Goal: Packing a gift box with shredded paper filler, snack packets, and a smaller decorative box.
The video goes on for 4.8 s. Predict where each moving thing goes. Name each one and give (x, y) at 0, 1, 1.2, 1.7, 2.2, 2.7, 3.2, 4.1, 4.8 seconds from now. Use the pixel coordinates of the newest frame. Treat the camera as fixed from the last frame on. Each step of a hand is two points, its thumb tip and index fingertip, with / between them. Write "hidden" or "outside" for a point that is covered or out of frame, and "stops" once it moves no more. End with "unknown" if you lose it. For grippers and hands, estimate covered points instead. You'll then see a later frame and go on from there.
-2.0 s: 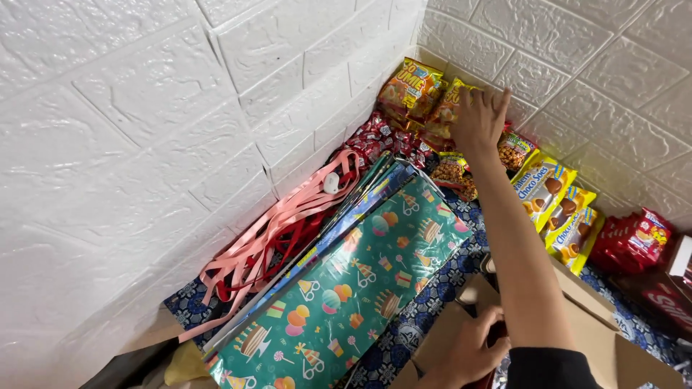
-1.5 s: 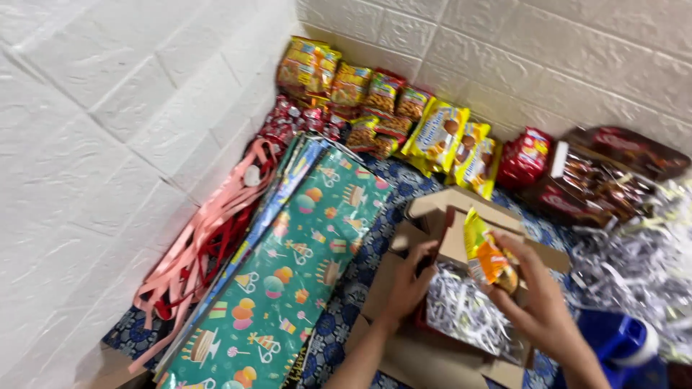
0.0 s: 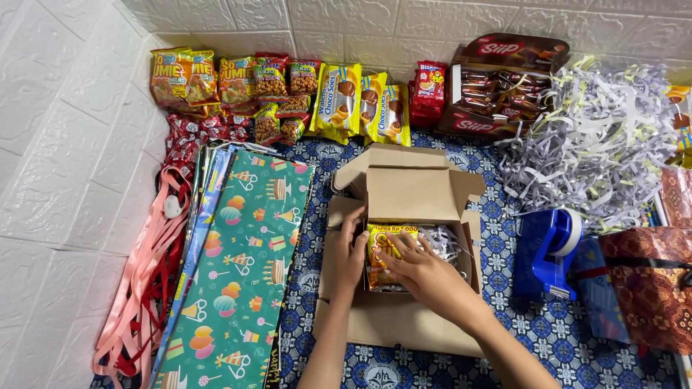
small red and green snack packet: (270, 76) (270, 76) (270, 76) (271, 73) (369, 159) (459, 240) (451, 242) (443, 242) (442, 243)
brown cardboard gift box: (416, 243) (412, 247) (400, 246) (394, 239) (402, 247) (427, 243) stops
left hand: (366, 232)/(365, 209) (363, 234)/(361, 211) (352, 233)/(351, 210) (350, 231)/(354, 212) (356, 235)/(355, 214) (380, 228)/(378, 204) (380, 231)/(378, 208) stops
right hand: (395, 275)/(377, 250) (387, 264)/(372, 241) (321, 183)/(310, 177) (274, 78)/(259, 49) (352, 182)/(350, 142) (467, 254)/(462, 225) (467, 249)/(456, 228) (454, 253)/(442, 233) (453, 250)/(438, 228)

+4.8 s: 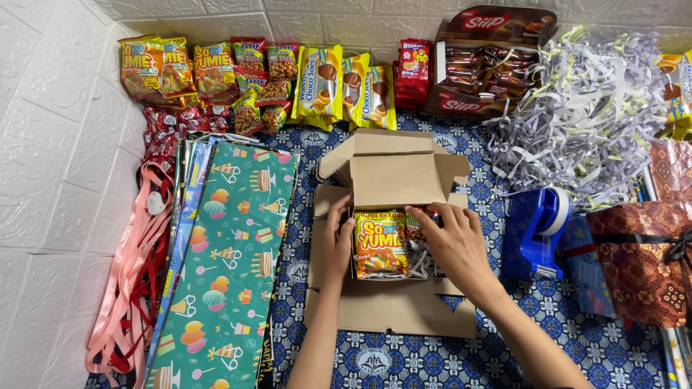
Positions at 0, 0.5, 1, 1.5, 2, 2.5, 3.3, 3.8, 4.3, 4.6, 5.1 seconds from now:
brown Siip snack bar: hidden hidden hidden hidden hidden hidden hidden (486, 62) (497, 56) (433, 228) (427, 242)
right hand: (429, 229)/(412, 208) (428, 233)/(413, 219) (428, 229)/(422, 207) (429, 233)/(428, 215) (431, 236)/(430, 214) (424, 235)/(419, 215) (494, 96)/(493, 86) (450, 83)/(454, 73) (520, 53)/(535, 29) (449, 221)/(442, 192) (436, 238)/(436, 221)

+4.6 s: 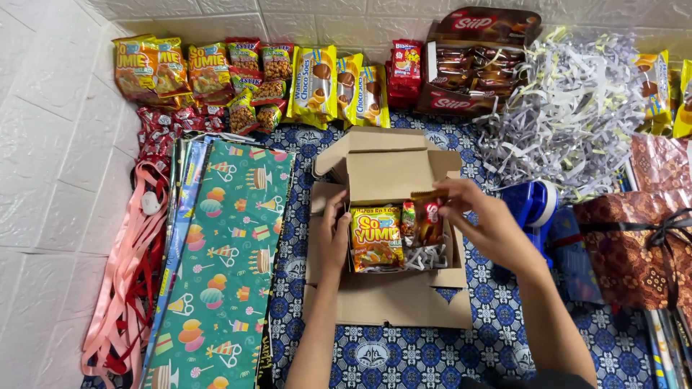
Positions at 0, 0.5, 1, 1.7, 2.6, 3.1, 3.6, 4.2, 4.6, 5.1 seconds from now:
brown Siip snack bar: (429, 218) (423, 234) stops
red Biskuat packet: (405, 65) (405, 65) (405, 65) (405, 65) (404, 57) (399, 53) (453, 177) (427, 248) (422, 250) (420, 241)
right hand: (445, 210)/(437, 183) (431, 229)/(431, 213) (421, 241)/(421, 205) (417, 241)/(421, 208) (398, 68)/(415, 39) (391, 70)/(414, 40) (452, 192)/(456, 144) (438, 253)/(437, 233) (430, 253)/(428, 233) (414, 250)/(416, 211)

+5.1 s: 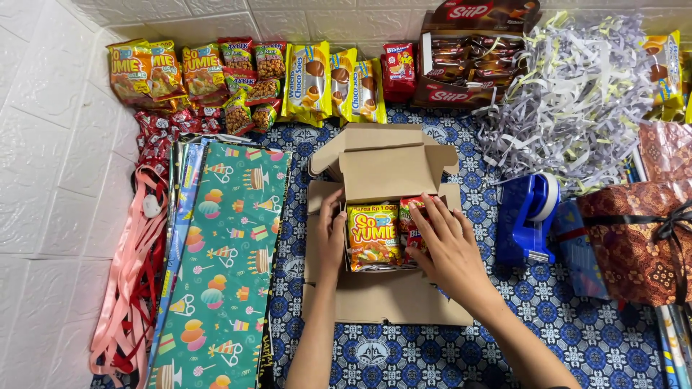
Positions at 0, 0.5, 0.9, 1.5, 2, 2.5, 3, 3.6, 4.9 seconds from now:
right hand: (409, 247)/(409, 207) (406, 250)/(405, 209) (400, 251)/(405, 208) (420, 242)/(418, 208) (419, 240)/(414, 217) (420, 246)/(419, 219) (434, 241)/(430, 231) (419, 242)/(416, 234) (406, 249)/(405, 204)

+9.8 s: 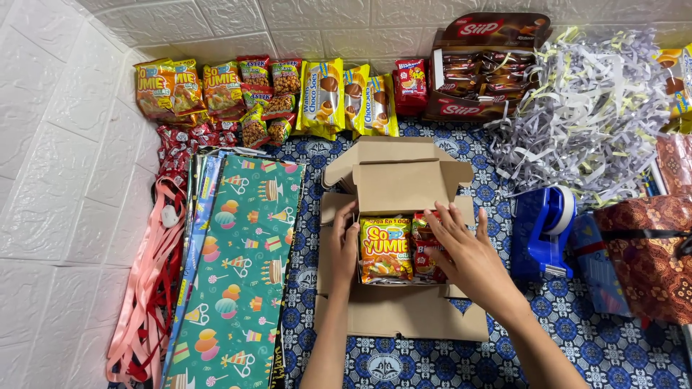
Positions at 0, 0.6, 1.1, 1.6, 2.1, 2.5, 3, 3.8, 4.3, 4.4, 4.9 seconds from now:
left hand: (354, 223)/(354, 203) (363, 224)/(359, 210) (365, 209)/(359, 196) (360, 211)/(355, 192) (343, 219)/(352, 190) (351, 230)/(356, 197) (352, 233)/(355, 201) stops
right hand: (426, 251)/(425, 212) (470, 197)/(452, 194) (462, 200)/(444, 198) (451, 209)/(441, 203) (480, 228)/(455, 199) (466, 231)/(455, 196) (464, 231)/(456, 196) (460, 237)/(453, 199) stops

